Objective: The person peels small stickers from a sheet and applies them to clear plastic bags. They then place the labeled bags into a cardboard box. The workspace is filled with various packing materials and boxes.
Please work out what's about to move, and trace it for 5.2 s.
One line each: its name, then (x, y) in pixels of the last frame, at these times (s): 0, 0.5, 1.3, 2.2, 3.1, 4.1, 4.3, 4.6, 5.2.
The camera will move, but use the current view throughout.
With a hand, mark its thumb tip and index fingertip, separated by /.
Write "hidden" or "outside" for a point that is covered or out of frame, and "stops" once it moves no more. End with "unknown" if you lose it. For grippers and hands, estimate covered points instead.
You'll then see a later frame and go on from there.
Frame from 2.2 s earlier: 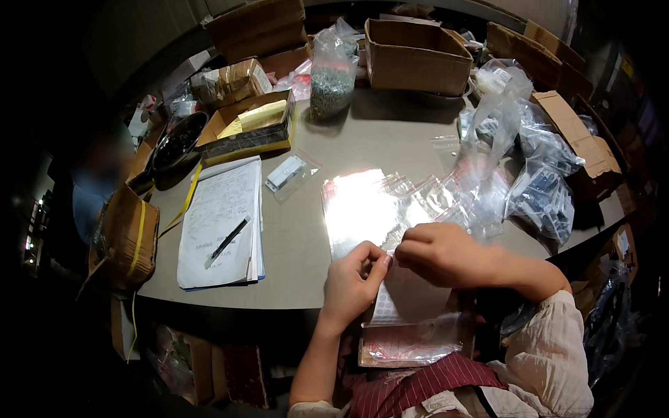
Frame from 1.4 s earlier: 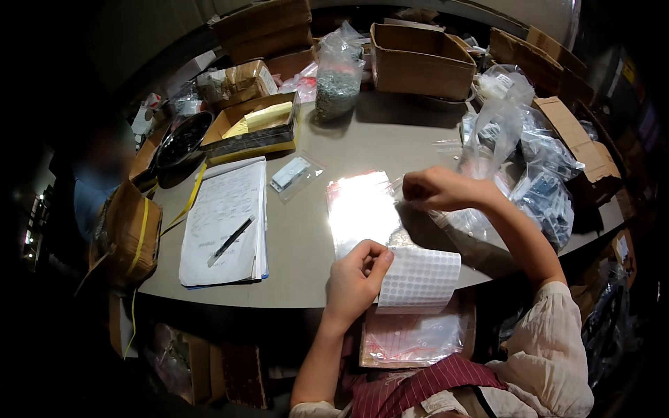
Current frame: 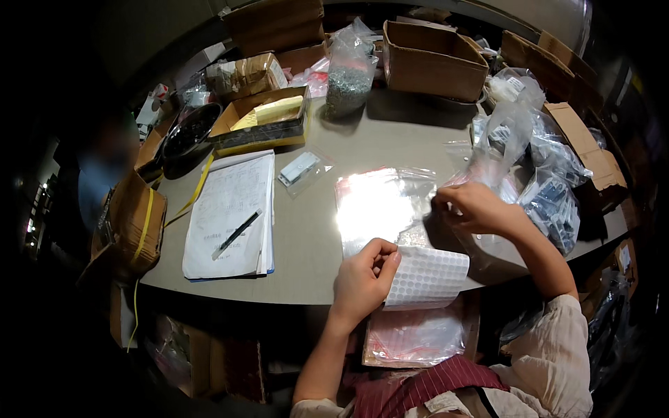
white sheet of small round stickers: (426, 278) (424, 274) (410, 276) (409, 280) (404, 279) (408, 274) (408, 279) (404, 285) (408, 274)
clear zip bag: (402, 207) (440, 204) (455, 201) hidden hidden hidden hidden hidden hidden
clear zip bag: hidden hidden hidden hidden (376, 209) (424, 205) (427, 204) (427, 204) hidden
left hand: (396, 255)/(391, 253) (392, 252)/(388, 250) (396, 260)/(386, 253) (394, 261)/(392, 252) (385, 254)/(380, 237) (388, 255)/(377, 225) (386, 257)/(378, 229) (379, 260)/(376, 229) (382, 251)/(377, 228)
right hand: (447, 221)/(440, 208) (432, 189)/(442, 180) (434, 259)/(429, 243) (425, 262)/(423, 250) (422, 235)/(415, 227) (428, 186)/(428, 171) (426, 204)/(427, 190) (414, 257)/(394, 237) (406, 193)/(408, 188)

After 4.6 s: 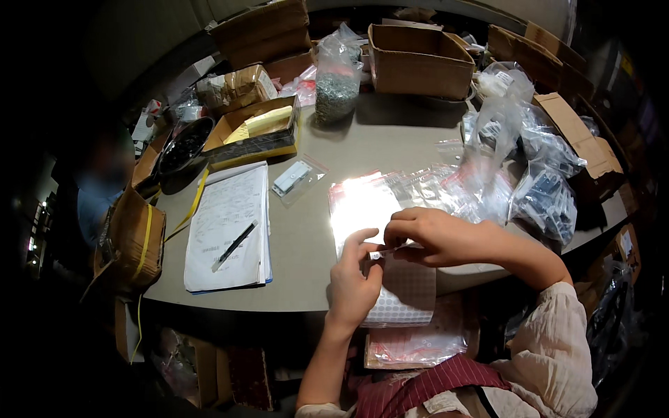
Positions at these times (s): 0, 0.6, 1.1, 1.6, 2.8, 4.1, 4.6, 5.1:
clear zip bag: hidden (368, 213) (415, 205) (422, 205) hidden hidden hidden hidden
left hand: (375, 264)/(371, 234) (378, 255)/(372, 233) (381, 256)/(372, 232) (377, 259)/(373, 233) (380, 254)/(377, 234) (388, 262)/(384, 254) (390, 261)/(385, 254) (387, 253)/(379, 246)
right hand: (410, 259)/(389, 241) (399, 196)/(402, 191) (414, 188)/(415, 178) (413, 195)/(416, 184) (387, 201)/(392, 188) (424, 266)/(424, 247) (420, 252)/(414, 244) (417, 184)/(417, 186)

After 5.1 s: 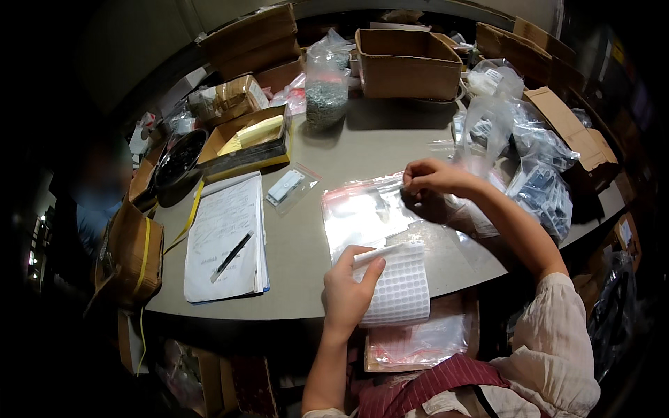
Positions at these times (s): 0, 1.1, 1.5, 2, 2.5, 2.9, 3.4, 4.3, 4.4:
clear zip bag: (366, 219) (422, 206) (419, 201) (419, 201) hidden hidden hidden hidden hidden
clear zip bag: hidden hidden hidden (358, 221) (388, 211) (399, 211) stops
right hand: (407, 188)/(408, 190) (415, 184)/(422, 171) (428, 247)/(415, 239) (418, 230)/(410, 222) (394, 202)/(402, 185) (431, 199)/(430, 190) (435, 230)/(428, 222) (406, 204)/(404, 194) (408, 197)/(402, 185)

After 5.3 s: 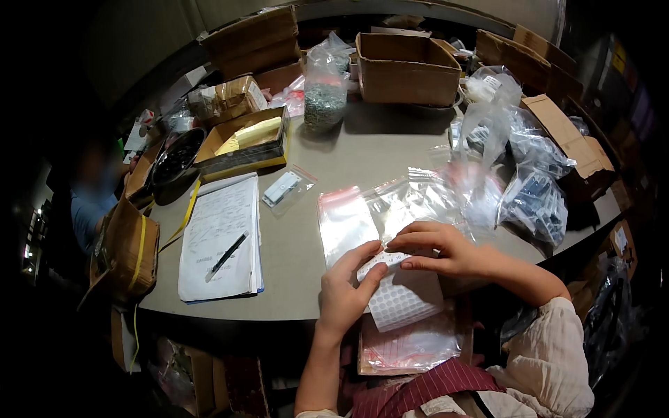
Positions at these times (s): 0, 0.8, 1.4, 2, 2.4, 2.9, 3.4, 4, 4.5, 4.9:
clear zip bag: hidden (349, 224) (399, 213) (403, 213) (408, 206) (408, 206) hidden hidden hidden hidden
clear zip bag: hidden hidden hidden hidden hidden (346, 224) (346, 224) (423, 219) hidden hidden
left hand: (383, 266)/(376, 246) (376, 267)/(371, 261) (377, 264)/(373, 253) (380, 266)/(374, 235) (377, 268)/(369, 240) (373, 264)/(365, 244) (384, 268)/(378, 251) (384, 266)/(378, 264) (374, 260)/(371, 259) (379, 263)/(374, 264)
right hand: (407, 268)/(392, 248) (412, 268)/(398, 251) (409, 199)/(409, 194) (397, 204)/(394, 194) (411, 254)/(403, 243) (398, 248)/(388, 239) (415, 223)/(411, 216) (421, 201)/(422, 190) (384, 207)/(388, 196) (419, 215)/(423, 203)

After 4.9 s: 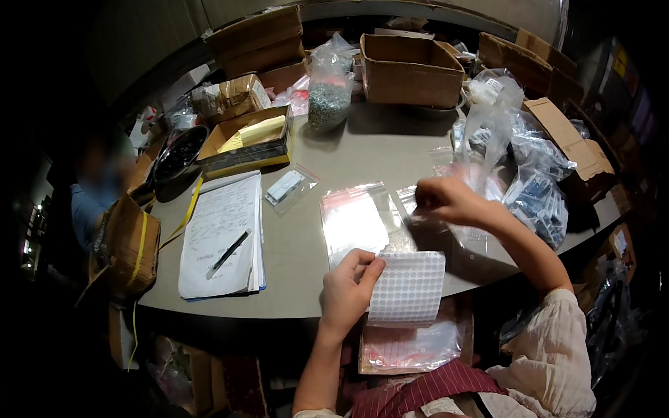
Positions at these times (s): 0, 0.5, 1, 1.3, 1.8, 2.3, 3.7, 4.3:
clear zip bag: hidden (361, 221) (389, 216) (408, 211) hidden hidden hidden hidden
clear zip bag: hidden hidden hidden (351, 224) (374, 217) (429, 211) (434, 206) hidden
right hand: (419, 216)/(423, 204) (397, 262)/(389, 254) (392, 203)/(399, 192) (391, 202)/(393, 191) (379, 215)/(386, 194) (428, 213)/(422, 195) (400, 216)/(409, 204) (427, 260)/(424, 247)

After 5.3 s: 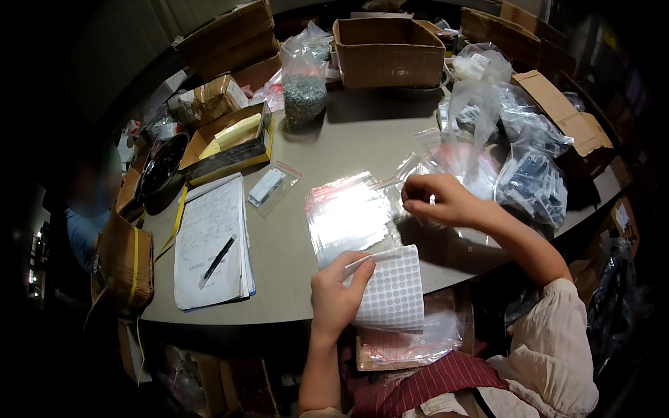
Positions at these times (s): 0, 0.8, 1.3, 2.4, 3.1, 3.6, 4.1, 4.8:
clear zip bag: (350, 217) (358, 213) (408, 198) (408, 198) hidden hidden hidden hidden
clear zip bag: hidden hidden hidden (347, 216) (347, 216) (412, 199) stops
right hand: (412, 214)/(405, 202) (371, 199)/(370, 187) (422, 203)/(415, 190) (416, 239)/(410, 229) (407, 201)/(404, 192) (408, 186)/(412, 173) (399, 267)/(387, 244) (402, 271)/(401, 255)

